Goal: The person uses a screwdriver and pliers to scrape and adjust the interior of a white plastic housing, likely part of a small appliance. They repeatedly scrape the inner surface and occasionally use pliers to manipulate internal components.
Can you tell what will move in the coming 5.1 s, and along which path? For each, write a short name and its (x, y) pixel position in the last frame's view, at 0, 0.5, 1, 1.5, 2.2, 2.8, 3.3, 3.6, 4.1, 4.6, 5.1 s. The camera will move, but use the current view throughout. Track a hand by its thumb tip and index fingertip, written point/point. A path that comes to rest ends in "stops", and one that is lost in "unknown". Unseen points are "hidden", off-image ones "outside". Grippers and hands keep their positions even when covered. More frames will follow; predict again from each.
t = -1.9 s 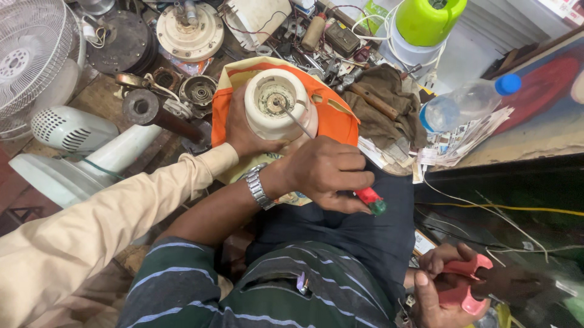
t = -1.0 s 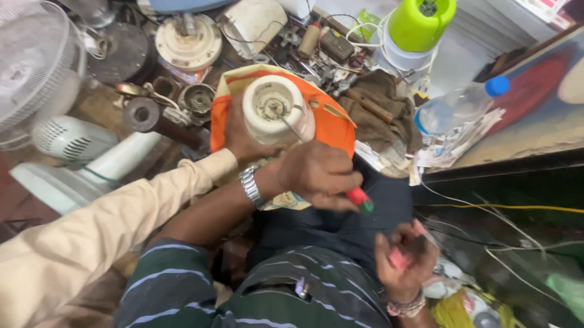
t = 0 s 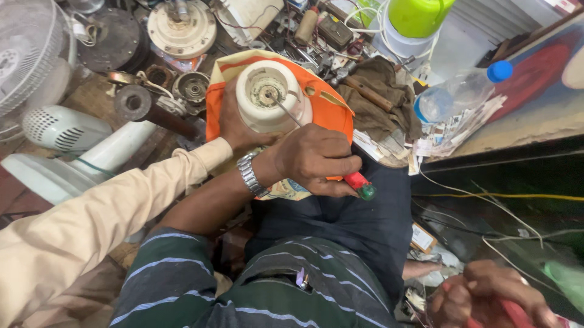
red and green handled screwdriver: (322, 148) (327, 151) (334, 144) (325, 146) (320, 135) (268, 27) (261, 27) (262, 22) (263, 22) (258, 17) (341, 152)
red-handled combination pliers: (493, 310) (447, 232) (429, 213) (468, 227) (451, 312) (332, 82) (297, 54) (283, 62) (282, 60) (332, 62) (450, 187)
left hand: (355, 191)/(354, 166) (364, 202)/(358, 174) (384, 197)/(377, 163) (370, 205)/(357, 169) (366, 168)/(347, 156) (285, 6)/(270, 2) (274, 17)/(262, 12) (272, 12)/(261, 15) (276, 15)/(262, 16) outside (394, 190)/(374, 166)
right hand: (463, 280)/(492, 281) (404, 229)/(444, 212) (397, 234)/(435, 205) (419, 241)/(465, 220) (449, 322)/outside (365, 112)/(357, 89) (323, 48)/(297, 3) (304, 29)/outside (294, 53)/(296, 6) (365, 72)/(358, 60) (430, 215)/(434, 198)

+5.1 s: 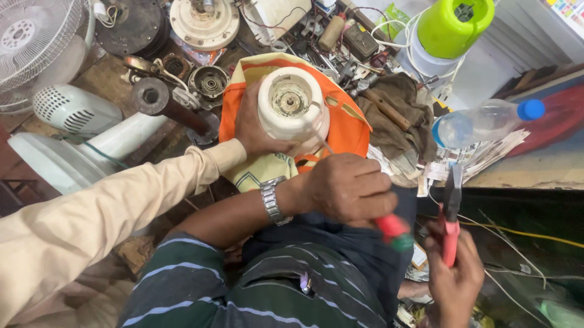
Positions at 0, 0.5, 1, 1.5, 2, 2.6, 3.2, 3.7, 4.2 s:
red and green handled screwdriver: (351, 178) (348, 160) (344, 159) (349, 173) (348, 161) (344, 163) (346, 167) (341, 165) (332, 166)
red-handled combination pliers: (451, 217) (513, 286) outside (487, 291) (495, 315) outside (473, 300) (487, 307) (476, 324)
left hand: (398, 222)/(382, 197) (407, 190)/(369, 181) (397, 192)/(364, 183) (400, 194)/(372, 190) (405, 189)/(379, 185) (383, 191)/(367, 187) (385, 199)/(380, 194) (384, 200)/(373, 195) (377, 205)/(357, 198)
right hand: (428, 241)/(434, 226) (441, 273)/(493, 268) (476, 319)/(540, 324) (424, 260)/(472, 253) (430, 278)/(473, 274) (409, 268)/(445, 254) (407, 269)/(448, 259) (422, 275)/(465, 266) (419, 283)/(463, 274)

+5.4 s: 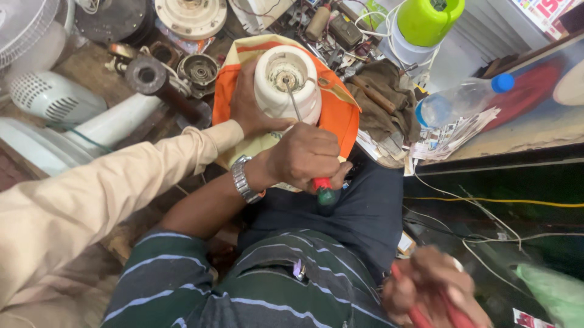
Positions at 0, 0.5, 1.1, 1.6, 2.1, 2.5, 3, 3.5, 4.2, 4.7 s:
red and green handled screwdriver: (309, 146) (314, 145) (315, 142) (320, 142) (304, 38) (269, 18) (273, 18) (273, 22) stops
red-handled combination pliers: (429, 305) (407, 241) (420, 257) (372, 188) (387, 164) (345, 62) (304, 48) (312, 55) (317, 70) (313, 41)
left hand: (343, 166)/(312, 170) (356, 174)/(328, 178) (357, 167)/(330, 169) (348, 163)/(341, 156) (336, 32)/(308, 29) (281, 10)/(271, 11) (282, 15)/(275, 14) (281, 19)/(276, 17) stops
right hand: (397, 271)/(434, 265) (378, 231)/(407, 219) (381, 240)/(413, 223) (365, 199)/(382, 183) (386, 199)/(397, 179) (365, 70)/(364, 48) (331, 33)/outside (325, 64)/(343, 52) (350, 66)/(353, 66) (327, 45)/outside

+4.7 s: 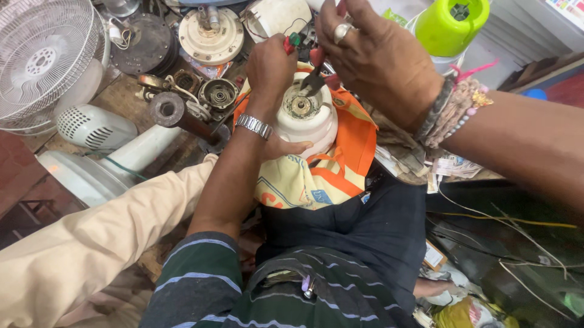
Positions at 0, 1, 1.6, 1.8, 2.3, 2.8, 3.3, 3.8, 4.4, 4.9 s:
red and green handled screwdriver: (286, 47) hidden hidden hidden (286, 49) (288, 49) (286, 48) (375, 56) (427, 109) (400, 91)
red-handled combination pliers: (322, 68) (311, 84) (311, 82) (309, 83) (335, 71) (327, 85) (374, 119) (425, 202) (412, 192) (401, 189)
left hand: (295, 45)/(287, 43) (298, 42)/(292, 50) (304, 44)/(294, 44) (306, 42)/(295, 44) (296, 46)/(289, 45) (297, 47)/(289, 47) (297, 46)/(286, 47) (358, 74)/(371, 65) (301, 142)/(275, 84) (307, 142)/(274, 88)
right hand: (336, 71)/(332, 19) (329, 60)/(307, 43) (331, 59)/(302, 38) (320, 76)/(302, 43) (345, 82)/(358, 57) (338, 98)/(367, 72) (416, 147)/(396, 133) (399, 220)/(401, 206) (392, 213)/(392, 199) (389, 215)/(388, 203)

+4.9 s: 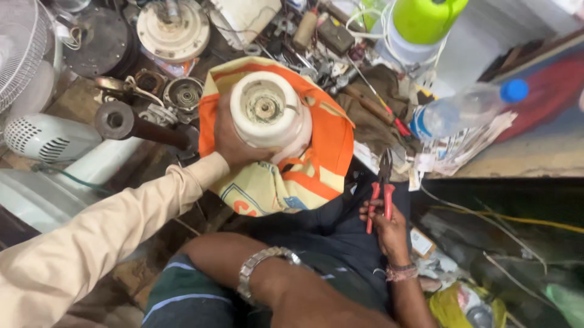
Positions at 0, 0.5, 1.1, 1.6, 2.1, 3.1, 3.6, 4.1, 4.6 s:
red-handled combination pliers: (381, 189) (383, 185) (382, 186) (383, 191) (375, 113) (380, 98) stops
blue-handled needle-nose pliers: hidden hidden hidden (228, 65) (228, 65) (243, 53) (368, 84) (209, 166) (173, 135)
white plastic appliance housing: (270, 117) (270, 117) (265, 121) (262, 174) (253, 182) (256, 163) (254, 139) stops
orange and cream cloth bag: (277, 164) (277, 164) (277, 164) (272, 148) (267, 153) (263, 157) (260, 159) (260, 165) (260, 165)
left hand: (280, 144)/(240, 88) (281, 144)/(240, 86) (303, 121)/(272, 68) (304, 202)/(288, 166) (286, 211)/(264, 182) (283, 193)/(241, 164) (253, 175)/(207, 141) (236, 180)/(242, 171) (155, 140)/(162, 135)
right hand: (372, 213)/(370, 200) (373, 207)/(372, 195) (373, 210)/(372, 198) (373, 213)/(373, 204) (380, 140)/(377, 114) (241, 51)/(247, 65) (406, 155)/(375, 159) (293, 222)/(280, 217) (407, 147)/(408, 125)

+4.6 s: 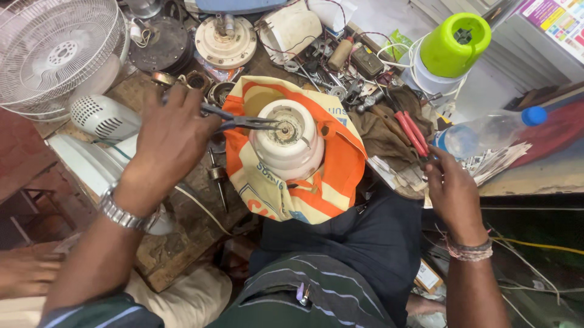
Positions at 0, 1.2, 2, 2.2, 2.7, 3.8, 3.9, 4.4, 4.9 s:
red-handled combination pliers: (405, 123) (405, 123) (405, 123) (405, 123) (402, 118) (513, 97) (490, 117) (312, 97) (300, 101)
blue-handled needle-nose pliers: (233, 121) (245, 129) (247, 137) (250, 138) (244, 135) (238, 116) stops
left hand: (209, 127)/(214, 125) (218, 141)/(213, 136) (214, 155)/(209, 153) (216, 156)/(209, 153) (218, 149)/(212, 147) (212, 134)/(195, 116) (210, 117)/(191, 113) (212, 140)/(195, 114) (214, 141)/(200, 114)
right hand: (428, 167)/(431, 147) (427, 148)/(424, 129) (436, 142)/(436, 128) (421, 139)/(430, 128) (400, 134)/(413, 113) (491, 190)/(503, 173) (457, 166)/(456, 147) (338, 98)/(306, 69) (311, 115)/(299, 60)

